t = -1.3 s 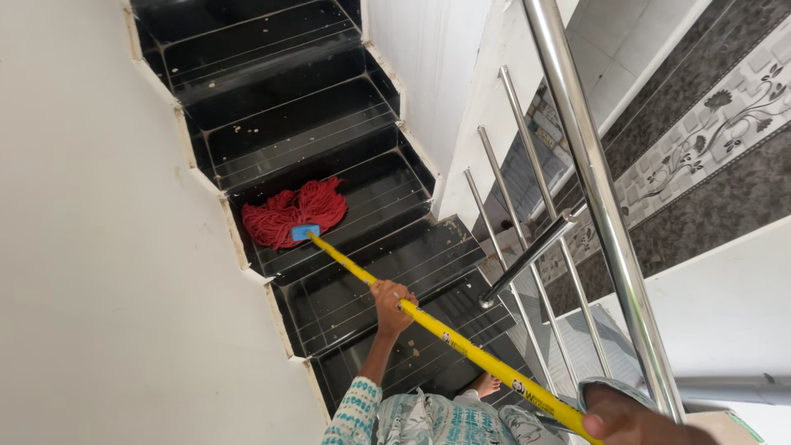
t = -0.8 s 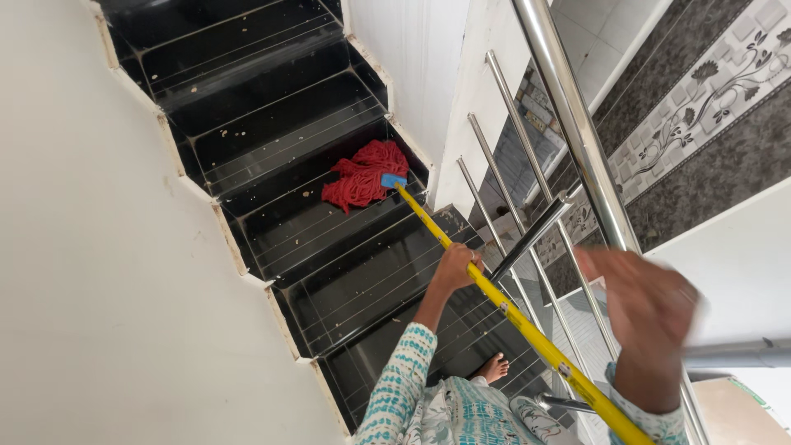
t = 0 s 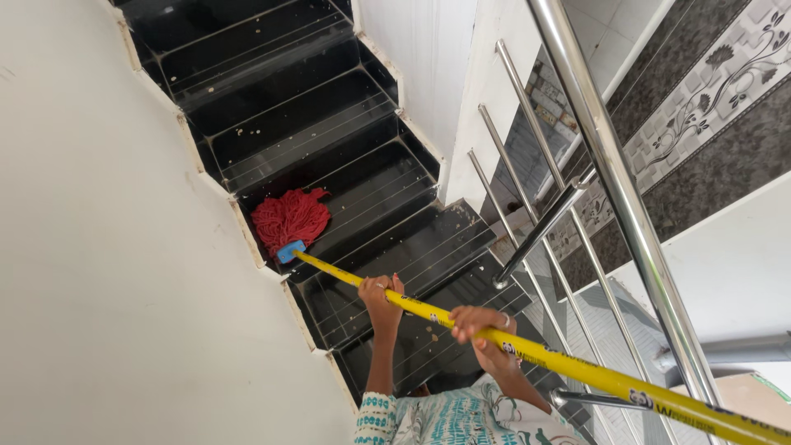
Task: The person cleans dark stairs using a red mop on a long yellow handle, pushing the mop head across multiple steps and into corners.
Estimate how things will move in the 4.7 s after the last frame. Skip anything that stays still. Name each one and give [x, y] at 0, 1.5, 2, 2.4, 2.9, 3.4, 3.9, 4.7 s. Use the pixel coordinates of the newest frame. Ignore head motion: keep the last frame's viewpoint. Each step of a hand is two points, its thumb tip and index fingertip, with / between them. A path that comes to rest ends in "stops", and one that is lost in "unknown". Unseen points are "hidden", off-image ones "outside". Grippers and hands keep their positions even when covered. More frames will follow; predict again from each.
red string mop with long yellow handle: [356, 282] [389, 275] [437, 230] [485, 226] [432, 255] [347, 271] [392, 247] [442, 249]
left hand: [397, 278]/[393, 292] [430, 278]/[425, 290] [467, 239]/[463, 246] [524, 248]/[515, 253] [485, 277]/[477, 275] [401, 272]/[393, 284] [431, 250]/[427, 264] [492, 278]/[488, 268]
right hand: [479, 342]/[471, 337] [523, 314]/[531, 336] [541, 296]/[544, 316] [609, 297]/[600, 318] [604, 306]/[590, 333] [479, 287]/[482, 315] [496, 306]/[503, 328] [603, 317]/[595, 346]

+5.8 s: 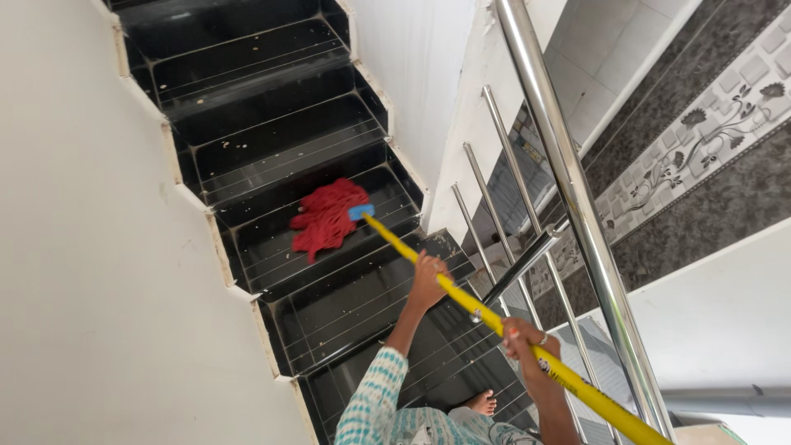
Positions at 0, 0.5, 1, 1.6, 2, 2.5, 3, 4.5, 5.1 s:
red string mop with long yellow handle: [410, 255] [451, 262] [322, 284] [398, 254] [449, 259] [333, 292] [391, 260] [344, 281] [475, 251]
left hand: [451, 280]/[446, 277] [491, 294]/[492, 287] [377, 288]/[367, 297] [441, 273]/[436, 274] [489, 285]/[489, 277] [384, 302]/[382, 297] [430, 275]/[425, 276] [385, 281]/[378, 292] [508, 286]/[510, 279]
right hand: [508, 336]/[505, 347] [600, 340]/[590, 356] [451, 318]/[449, 333] [506, 323]/[503, 345] [601, 320]/[587, 345] [465, 304]/[466, 329] [493, 324]/[495, 348] [456, 328]/[469, 344] [612, 329]/[601, 351]

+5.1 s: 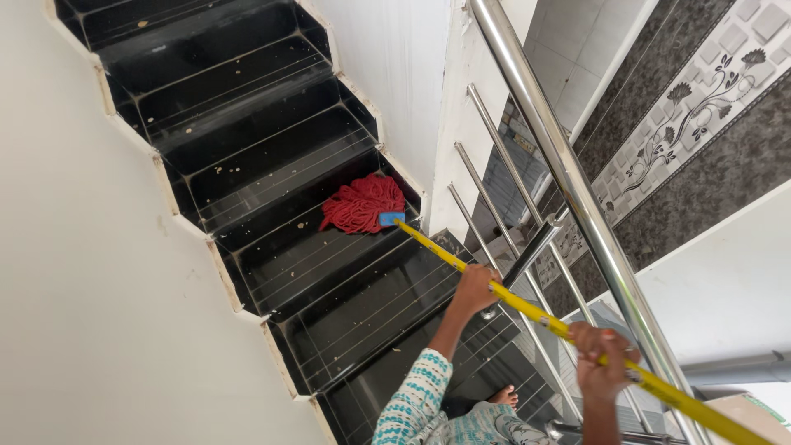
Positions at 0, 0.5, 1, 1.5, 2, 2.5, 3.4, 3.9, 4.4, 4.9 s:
red string mop with long yellow handle: [456, 263] [415, 290] [350, 304] [421, 251] [456, 273] [336, 294] [438, 238] [379, 280] [366, 288] [449, 262]
left hand: [497, 295]/[498, 287] [463, 304]/[460, 297] [390, 296]/[386, 310] [454, 265]/[451, 269] [495, 297]/[498, 289] [380, 291]/[373, 301] [479, 252]/[473, 253] [425, 293]/[420, 287] [410, 282]/[406, 290] [497, 284]/[494, 280]
right hand: [607, 336]/[598, 361] [593, 318]/[581, 339] [480, 323]/[489, 347] [517, 317]/[518, 340] [622, 325]/[610, 353] [466, 298]/[464, 319] [557, 284]/[549, 296] [533, 275]/[523, 294] [510, 298]/[509, 324] [611, 326]/[595, 350]

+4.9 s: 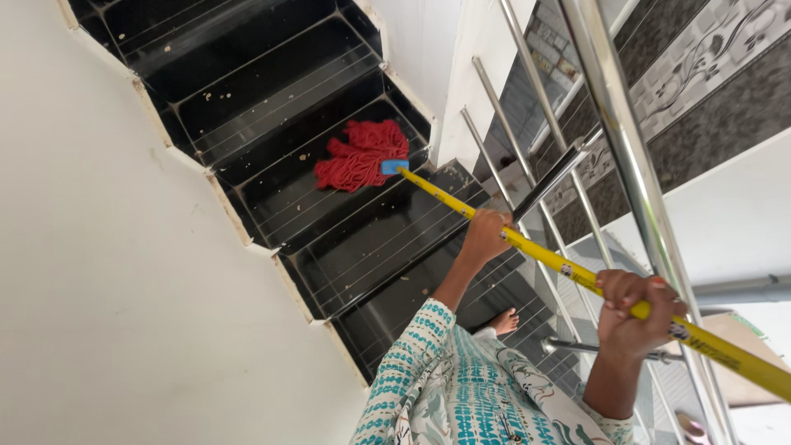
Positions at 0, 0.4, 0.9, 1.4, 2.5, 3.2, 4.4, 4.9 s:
red string mop with long yellow handle: [466, 211] [439, 232] [401, 255] [404, 265] [492, 212] [503, 233] [550, 257] [449, 299]
left hand: [514, 236]/[512, 231] [485, 252]/[483, 247] [449, 265]/[443, 268] [442, 264]/[436, 273] [531, 233]/[529, 230] [542, 246]/[539, 249] [587, 277]/[585, 271] [480, 292]/[475, 294]
right hand: [653, 285]/[631, 310] [643, 271]/[621, 301] [569, 272]/[562, 300] [516, 260]/[528, 284] [643, 236]/[638, 258] [669, 292]/[648, 308] [738, 341]/[718, 348] [589, 316]/[587, 332]

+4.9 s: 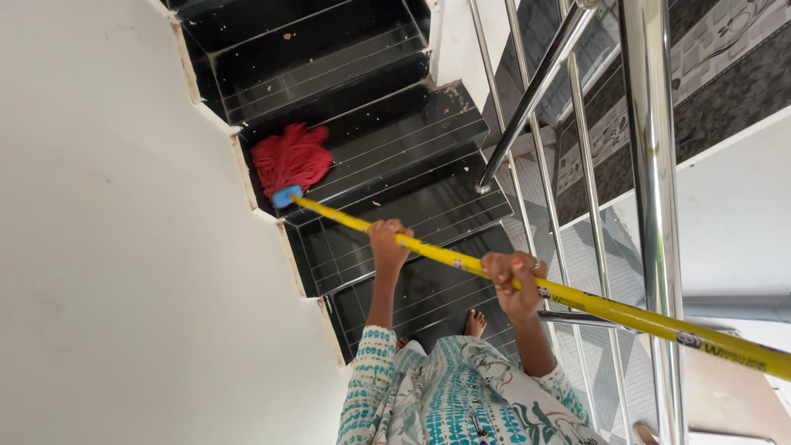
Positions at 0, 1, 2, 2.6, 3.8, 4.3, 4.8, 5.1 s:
red string mop with long yellow handle: [363, 226] [448, 214] [517, 190] [398, 235] [460, 218] [390, 236] [525, 204] [493, 219]
left hand: [417, 236]/[409, 236] [486, 247]/[488, 237] [547, 223]/[544, 208] [436, 250]/[431, 243] [494, 243]/[498, 235] [421, 249]/[420, 236] [547, 240]/[551, 227] [527, 251]/[526, 240]
right hand: [524, 262]/[518, 283] [624, 306]/[608, 321] [595, 294]/[583, 303] [538, 280]/[530, 298] [634, 297]/[624, 317] [524, 293]/[507, 291] [659, 318]/[640, 339] [667, 317]/[649, 342]

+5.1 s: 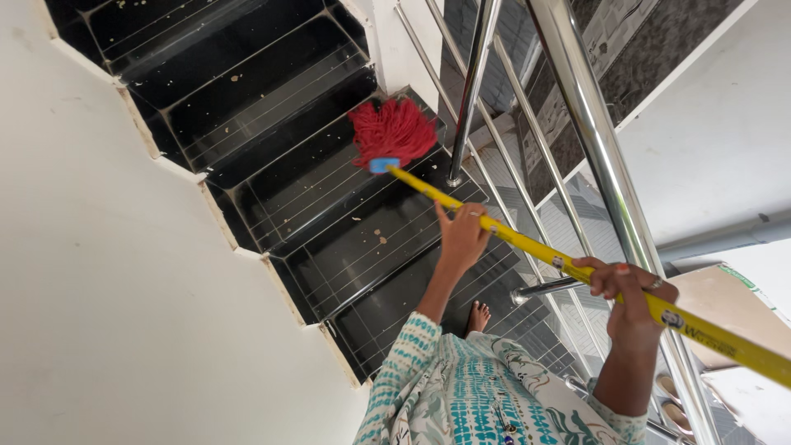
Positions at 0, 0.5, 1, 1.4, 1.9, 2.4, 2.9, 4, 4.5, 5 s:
red string mop with long yellow handle: [447, 203] [333, 248] [430, 205] [493, 205] [358, 249] [393, 239] [495, 208] [397, 232] [515, 205] [403, 239]
left hand: [490, 229]/[487, 218] [384, 261]/[356, 238] [470, 233]/[451, 204] [527, 250]/[526, 221] [403, 266]/[394, 248] [450, 261]/[427, 235] [523, 241]/[526, 222] [448, 246]/[424, 224] [547, 236]/[550, 217] [442, 257]/[438, 241]
right hand: [623, 267]/[611, 296] [455, 283]/[447, 284] [532, 293]/[523, 286] [644, 297]/[641, 296] [489, 301]/[485, 303] [534, 296]/[522, 289] [653, 306]/[640, 301] [544, 273]/[537, 278] [709, 292]/[696, 292] [556, 279]/[549, 288]

